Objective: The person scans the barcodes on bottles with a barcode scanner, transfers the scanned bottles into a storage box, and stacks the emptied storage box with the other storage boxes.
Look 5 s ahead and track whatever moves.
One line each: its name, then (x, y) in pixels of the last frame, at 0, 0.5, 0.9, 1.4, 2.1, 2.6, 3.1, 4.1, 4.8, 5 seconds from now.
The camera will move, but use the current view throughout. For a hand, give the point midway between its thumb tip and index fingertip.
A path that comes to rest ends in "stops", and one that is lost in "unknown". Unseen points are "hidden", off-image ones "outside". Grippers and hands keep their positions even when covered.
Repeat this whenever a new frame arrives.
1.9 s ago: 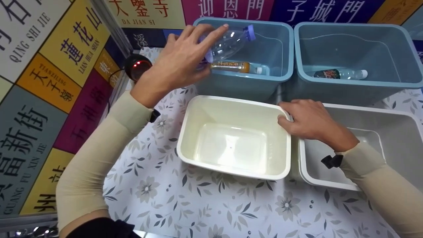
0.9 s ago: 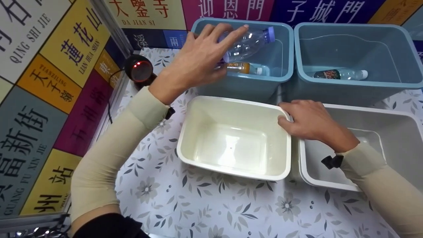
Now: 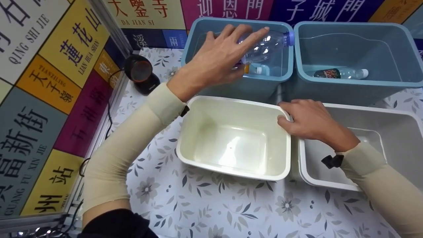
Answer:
clear plastic bottle with purple cap: (264, 46) (276, 43) (285, 41) (295, 43) (315, 48) (331, 52) (339, 53) (364, 51) (367, 62) (366, 64)
left hand: (260, 48) (270, 44) (278, 40) (288, 42) (309, 43) (326, 46) (335, 46) (359, 46) (360, 54) (359, 57)

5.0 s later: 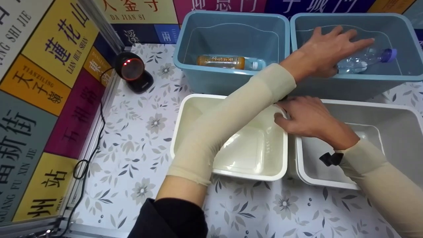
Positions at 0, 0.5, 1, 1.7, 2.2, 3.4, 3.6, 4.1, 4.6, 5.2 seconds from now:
clear plastic bottle with purple cap: (365, 58) (353, 67) hidden hidden hidden hidden hidden hidden hidden hidden
left hand: (358, 51) (358, 52) (354, 47) (351, 44) (344, 45) (309, 51) (303, 52) (287, 57) (279, 56) (269, 66)
right hand: (282, 113) (284, 114) (280, 111) (276, 106) (281, 111) stops

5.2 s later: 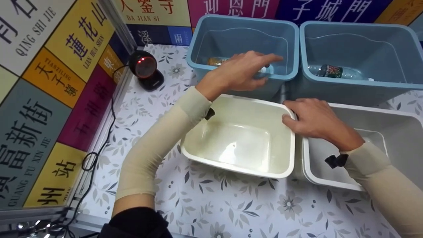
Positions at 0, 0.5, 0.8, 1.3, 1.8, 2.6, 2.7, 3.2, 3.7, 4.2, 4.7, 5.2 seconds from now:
left hand: (279, 68) (265, 77) (256, 77) (244, 80) (232, 87) (220, 96) (220, 97) (216, 99) (209, 102) (204, 102) (201, 103) (201, 100)
right hand: (291, 114) (290, 114) (291, 113) (291, 114) (290, 113) (290, 113) (290, 113) (286, 109) (285, 106) (285, 109) (284, 109) (283, 105)

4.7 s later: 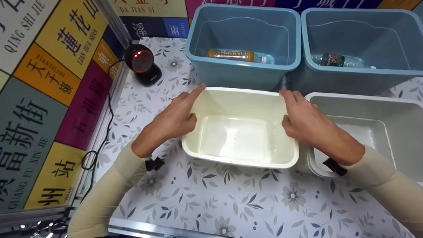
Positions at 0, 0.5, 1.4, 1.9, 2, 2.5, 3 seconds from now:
cream plastic storage box: (241, 127) (241, 123) (256, 114) (274, 107) (276, 105) (287, 100) (309, 98)
left hand: (202, 97) (202, 94) (203, 83) (213, 72) (215, 68) (222, 59) (238, 54)
right hand: (287, 100) (287, 96) (309, 79) (333, 70) (337, 69) (353, 60) (374, 55)

